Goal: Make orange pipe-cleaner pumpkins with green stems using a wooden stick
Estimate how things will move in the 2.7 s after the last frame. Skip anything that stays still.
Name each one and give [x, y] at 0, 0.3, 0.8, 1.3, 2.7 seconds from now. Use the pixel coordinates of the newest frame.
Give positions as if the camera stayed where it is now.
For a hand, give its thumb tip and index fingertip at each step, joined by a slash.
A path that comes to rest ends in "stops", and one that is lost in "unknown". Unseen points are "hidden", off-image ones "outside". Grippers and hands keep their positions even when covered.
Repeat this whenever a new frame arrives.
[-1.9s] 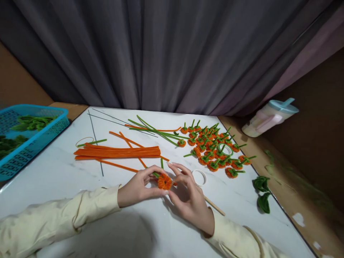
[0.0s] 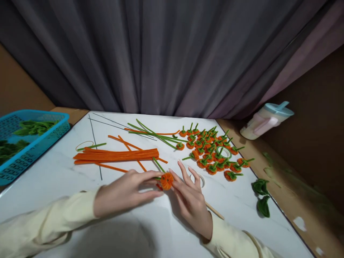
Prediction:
orange pipe-cleaner pumpkin with green stem: [167, 181] [165, 184] [165, 184] [163, 187] [161, 192]
left hand: [159, 195]/[166, 180] [156, 182]/[165, 178] [157, 184]/[162, 184] [157, 187]/[162, 190] [153, 193]/[158, 198]
right hand: [179, 188]/[169, 184] [176, 189]/[167, 187] [175, 189]/[166, 187] [174, 192]/[164, 190] [173, 196]/[161, 197]

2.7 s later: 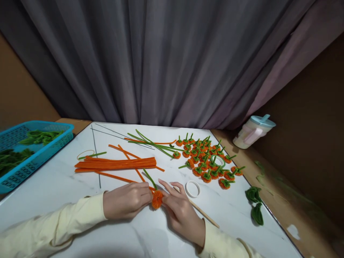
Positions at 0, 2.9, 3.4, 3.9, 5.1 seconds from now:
orange pipe-cleaner pumpkin with green stem: [157, 199] hidden [149, 194] [161, 185] [155, 182]

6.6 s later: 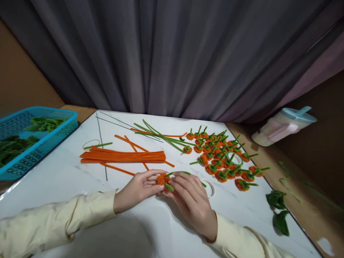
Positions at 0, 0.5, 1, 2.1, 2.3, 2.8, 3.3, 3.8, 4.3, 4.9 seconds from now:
orange pipe-cleaner pumpkin with green stem: [163, 181] [162, 184] [162, 181] [162, 185] [161, 186] [168, 188] [164, 185] [166, 195] [166, 200] [164, 190]
left hand: [165, 188]/[167, 175] [165, 190]/[168, 180] [165, 183]/[168, 176] [167, 192]/[169, 181] [167, 194]/[169, 181] [165, 188]/[166, 190] [164, 178]/[163, 187] [166, 184]/[163, 195] [169, 212]/[168, 196] [168, 197]/[161, 191]
right hand: [171, 192]/[168, 184] [175, 185]/[166, 184] [175, 186]/[167, 187] [176, 186]/[167, 190] [176, 187]/[165, 192] [168, 181]/[170, 186] [173, 185]/[173, 181] [167, 207]/[163, 184] [164, 213]/[179, 205] [163, 199]/[163, 191]

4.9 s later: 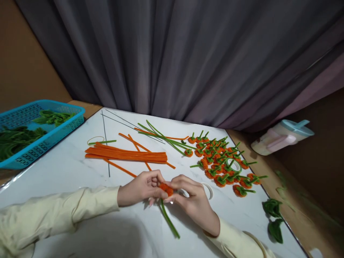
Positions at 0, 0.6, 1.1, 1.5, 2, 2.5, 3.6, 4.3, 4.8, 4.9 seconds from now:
orange pipe-cleaner pumpkin with green stem: [166, 190] [166, 206] [166, 198] [165, 195] [165, 200] [166, 195] [167, 190] [172, 182] [167, 180] [167, 180]
left hand: [169, 197]/[162, 190] [161, 220]/[160, 201] [166, 201]/[162, 194] [164, 198]/[165, 187] [167, 200]/[166, 191] [165, 203]/[167, 198] [170, 190]/[163, 204] [169, 181]/[171, 183] [169, 180]/[171, 181] [168, 178]/[169, 179]
right hand: [165, 197]/[165, 190] [161, 222]/[163, 205] [161, 220]/[158, 192] [164, 207]/[159, 189] [162, 205]/[159, 198] [161, 216]/[160, 186] [174, 195]/[165, 188] [177, 178]/[175, 178] [172, 180]/[171, 175] [175, 179]/[172, 173]

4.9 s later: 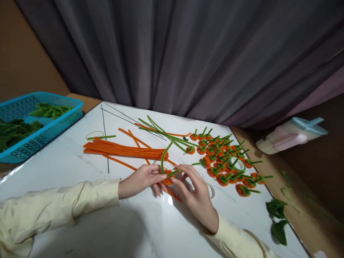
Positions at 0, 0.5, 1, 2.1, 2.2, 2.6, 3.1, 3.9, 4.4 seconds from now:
orange pipe-cleaner pumpkin with green stem: [168, 178] [163, 183] [167, 181] [166, 183] [165, 186] [163, 189] [164, 194] [168, 197] [168, 196]
left hand: [169, 176]/[171, 177] [167, 170]/[166, 179] [169, 187]/[174, 174] [168, 188]/[174, 180] [169, 189]/[175, 183] [165, 191]/[171, 192] [167, 196]/[173, 190] [165, 203]/[174, 198] [168, 202]/[177, 199]
right hand: [176, 178]/[173, 170] [180, 183]/[167, 178] [179, 182]/[167, 183] [174, 184]/[166, 180] [175, 188]/[166, 184] [180, 199]/[171, 194] [171, 200]/[176, 205] [178, 198]/[176, 210] [177, 200]/[177, 213]

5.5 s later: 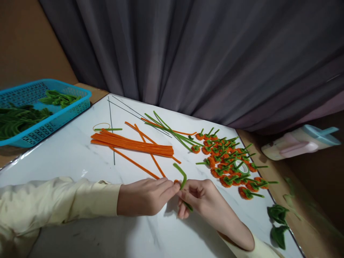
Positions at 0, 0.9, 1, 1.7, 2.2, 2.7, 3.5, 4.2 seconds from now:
orange pipe-cleaner pumpkin with green stem: [178, 186] [173, 181] [174, 183] [171, 181] [169, 194] [170, 197] [149, 210] [143, 215]
left hand: [169, 195]/[180, 190] [175, 181]/[176, 178] [176, 184]/[176, 180] [174, 181]/[175, 177] [171, 203]/[173, 191] [172, 210]/[170, 190] [150, 218]/[152, 198] [137, 216]/[142, 211]
right hand: [175, 192]/[183, 204] [181, 181]/[177, 174] [180, 183]/[176, 182] [180, 187]/[178, 188] [189, 207]/[179, 203] [183, 219]/[177, 204] [147, 236]/[139, 209] [141, 225]/[137, 224]

